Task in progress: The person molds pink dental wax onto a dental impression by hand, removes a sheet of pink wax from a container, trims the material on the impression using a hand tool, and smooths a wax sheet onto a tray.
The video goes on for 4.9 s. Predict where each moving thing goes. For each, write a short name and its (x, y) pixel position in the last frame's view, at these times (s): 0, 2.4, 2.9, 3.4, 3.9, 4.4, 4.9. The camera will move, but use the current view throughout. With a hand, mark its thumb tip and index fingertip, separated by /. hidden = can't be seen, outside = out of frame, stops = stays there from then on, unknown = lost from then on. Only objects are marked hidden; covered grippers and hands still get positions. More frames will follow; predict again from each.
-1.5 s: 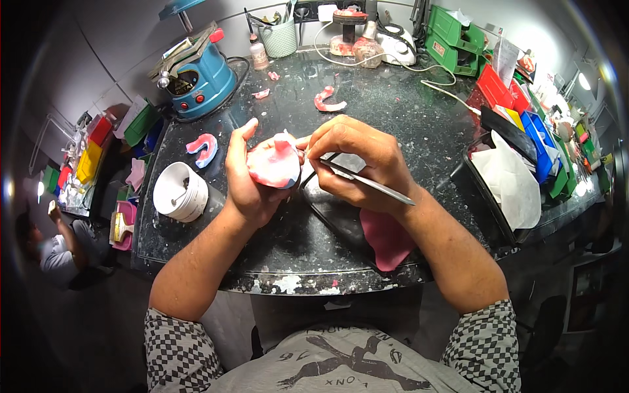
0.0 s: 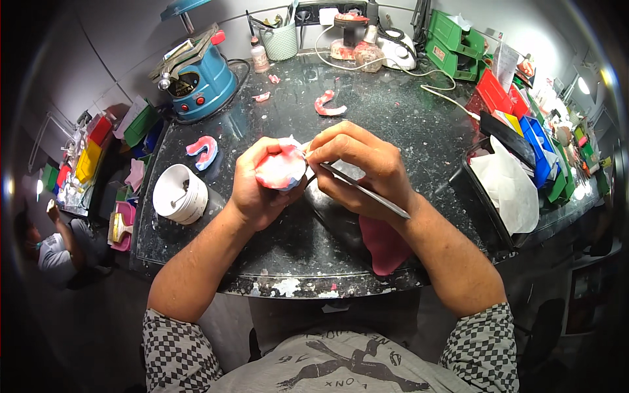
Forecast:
dental model covered with pink wax: (281, 166) (293, 148) (294, 157) (295, 160) (296, 161) (282, 152) (282, 152)
left hand: (276, 136)/(295, 156) (291, 152)/(302, 113) (290, 155)/(307, 124) (285, 152)/(306, 127) (287, 149)/(307, 129) (294, 152)/(289, 134) (289, 152)/(294, 132)
right hand: (320, 169)/(318, 158) (315, 169)/(312, 155) (315, 171)/(314, 155) (313, 171)/(315, 155) (322, 152)/(329, 139) (314, 168)/(311, 152) (312, 171)/(306, 155)

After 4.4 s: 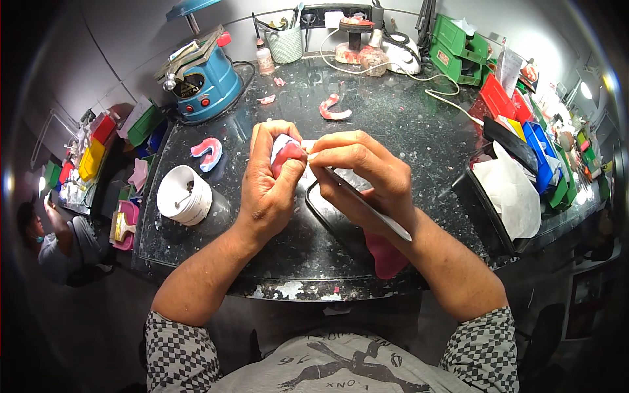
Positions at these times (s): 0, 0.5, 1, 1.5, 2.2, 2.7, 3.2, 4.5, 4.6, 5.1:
dental model covered with pink wax: (288, 155) (288, 156) (289, 157) (289, 155) (290, 155) (304, 164) (294, 155) (293, 159) (295, 162) (295, 171)
left hand: (300, 156)/(295, 138) (295, 156)/(300, 136) (299, 158)/(301, 141) (298, 154)/(297, 140) (303, 151)/(307, 141) (299, 156)/(320, 143) (303, 149)/(312, 135) (278, 144)/(315, 142) (281, 145)/(315, 140) (289, 149)/(319, 140)
right hand: (320, 173)/(318, 157) (318, 175)/(313, 160) (318, 174)/(316, 161) (319, 171)/(321, 160) (321, 173)/(323, 159) (323, 164)/(331, 147) (321, 175)/(323, 159) (325, 157)/(331, 142) (321, 163)/(325, 146) (315, 173)/(312, 152)

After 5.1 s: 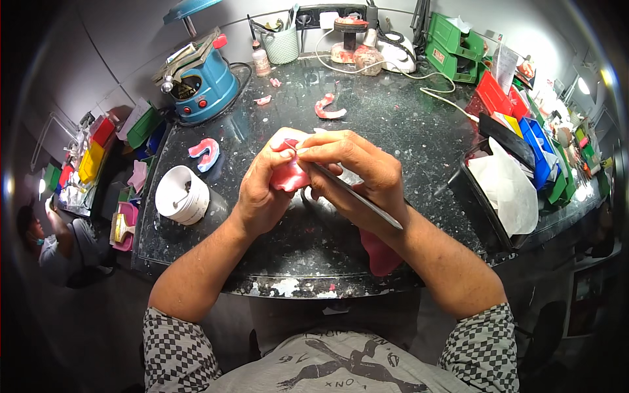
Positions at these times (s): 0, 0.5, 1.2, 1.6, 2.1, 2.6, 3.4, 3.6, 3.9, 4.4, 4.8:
dental model covered with pink wax: (289, 169) (290, 168) (290, 167) (290, 167) (291, 167) (290, 164) (278, 144) (280, 142) (280, 146) stops
metal wax carving knife: (356, 195) (356, 194) (350, 195) (349, 194) (352, 194) (352, 195) (373, 163) (363, 170) (354, 184) (353, 183) (350, 183)
left hand: (283, 147)/(313, 138) (287, 150)/(314, 140) (285, 148)/(310, 137) (283, 150)/(308, 139) (285, 149)/(309, 137) (285, 150)/(307, 135) (255, 129)/(283, 112) (285, 137)/(287, 112) (298, 143)/(290, 117) stops
right hand: (307, 171)/(304, 150) (307, 173)/(306, 152) (309, 166)/(306, 151) (309, 166)/(305, 152) (310, 169)/(311, 155) (311, 167)/(315, 155) (332, 130)/(334, 123) (322, 141)/(324, 131) (313, 156)/(311, 141) (315, 155)/(314, 144) (315, 156)/(318, 147)

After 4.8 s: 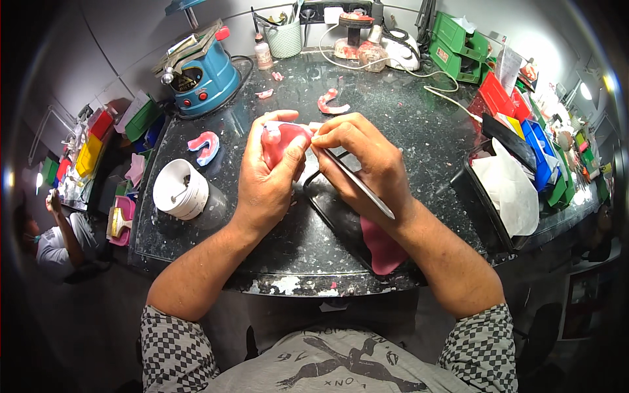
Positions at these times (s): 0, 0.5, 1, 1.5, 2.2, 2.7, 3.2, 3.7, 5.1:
dental model covered with pink wax: (284, 141) (284, 138) (281, 134) (287, 138) (277, 129) (280, 135) (282, 133) (283, 125) (274, 133)
metal wax carving knife: (354, 179) (354, 177) (355, 174) (355, 171) (377, 150) (360, 167) (376, 146) (365, 151) (405, 127)
left hand: (303, 136)/(294, 111) (301, 133)/(295, 114) (295, 132)/(297, 119) (285, 131)/(302, 126) (243, 107)/(288, 96) (256, 114)/(289, 119) (266, 120)/(291, 121) (247, 105)/(284, 119) (252, 121)/(281, 118)
right hand: (319, 151)/(323, 142) (321, 151)/(325, 141) (326, 152)/(326, 140) (325, 149)/(328, 140) (336, 123)/(338, 116) (334, 141)/(321, 131) (344, 126)/(334, 115) (336, 130)/(329, 119) (404, 111)/(394, 102)

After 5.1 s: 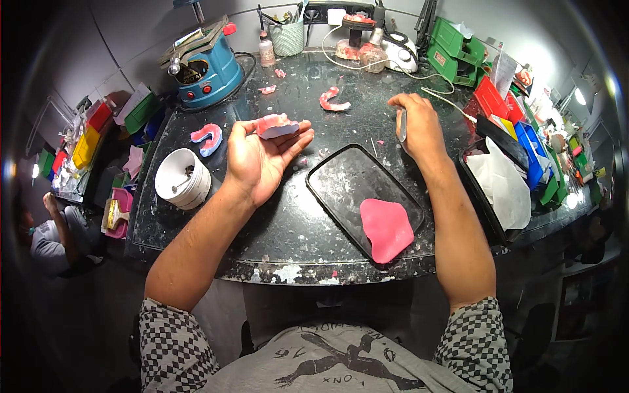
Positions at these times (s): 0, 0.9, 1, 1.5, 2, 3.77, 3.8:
dental model covered with pink wax: (277, 127) (285, 124) (282, 126) (276, 116) (281, 116) (335, 175) (337, 175)
metal wax carving knife: (402, 126) (380, 144) stops
pink wax sheet: (386, 229) (377, 233) (376, 233) (363, 234) (356, 216) (350, 216) (351, 214)
shallow black tray: (363, 201) (363, 201) (363, 201) (363, 201) (363, 201) (357, 219) (358, 216)
left hand: (257, 114)/(285, 113) (275, 88)/(316, 120) (276, 89)/(320, 121) (260, 80)/(298, 111) (256, 85)/(284, 113) (341, 152)/(332, 173) (342, 154)/(332, 174)
right hand: (401, 110)/(393, 102) (380, 222)/(406, 199) (382, 222)/(403, 200) (385, 208)/(376, 194) (351, 193)/(341, 179) (364, 241)/(351, 221) (364, 240)/(352, 220)

